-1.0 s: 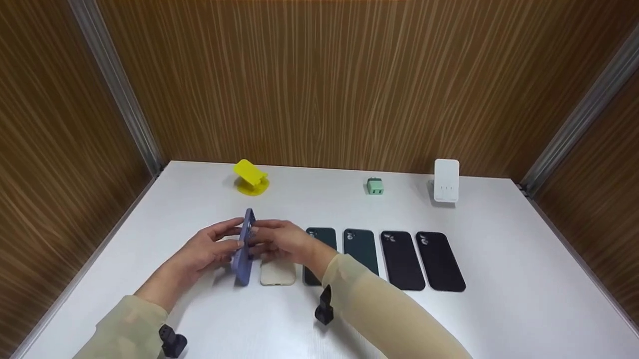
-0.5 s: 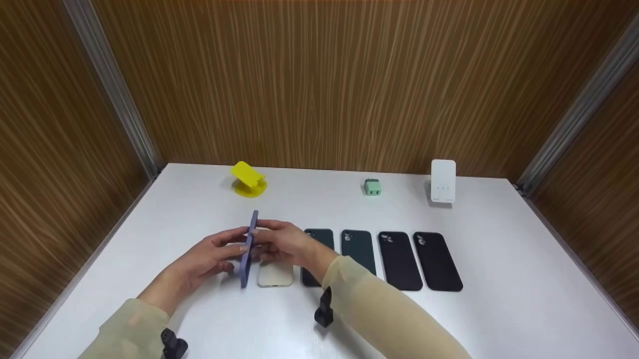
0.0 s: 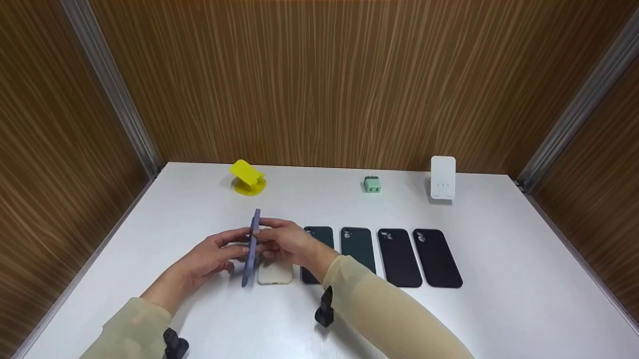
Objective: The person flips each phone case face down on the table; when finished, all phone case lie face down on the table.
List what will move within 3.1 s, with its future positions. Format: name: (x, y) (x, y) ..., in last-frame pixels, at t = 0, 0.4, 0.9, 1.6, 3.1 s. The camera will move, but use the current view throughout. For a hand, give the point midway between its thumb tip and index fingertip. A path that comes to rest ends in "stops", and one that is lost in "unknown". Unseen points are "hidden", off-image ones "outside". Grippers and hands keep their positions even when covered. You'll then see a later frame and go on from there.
purple phone case: (251, 248) (251, 240) (244, 236) (238, 246) (237, 252)
left hand: (258, 237) (254, 232) (243, 224) (236, 230) (236, 237)
right hand: (259, 224) (262, 217) (264, 216) (262, 232) (260, 238)

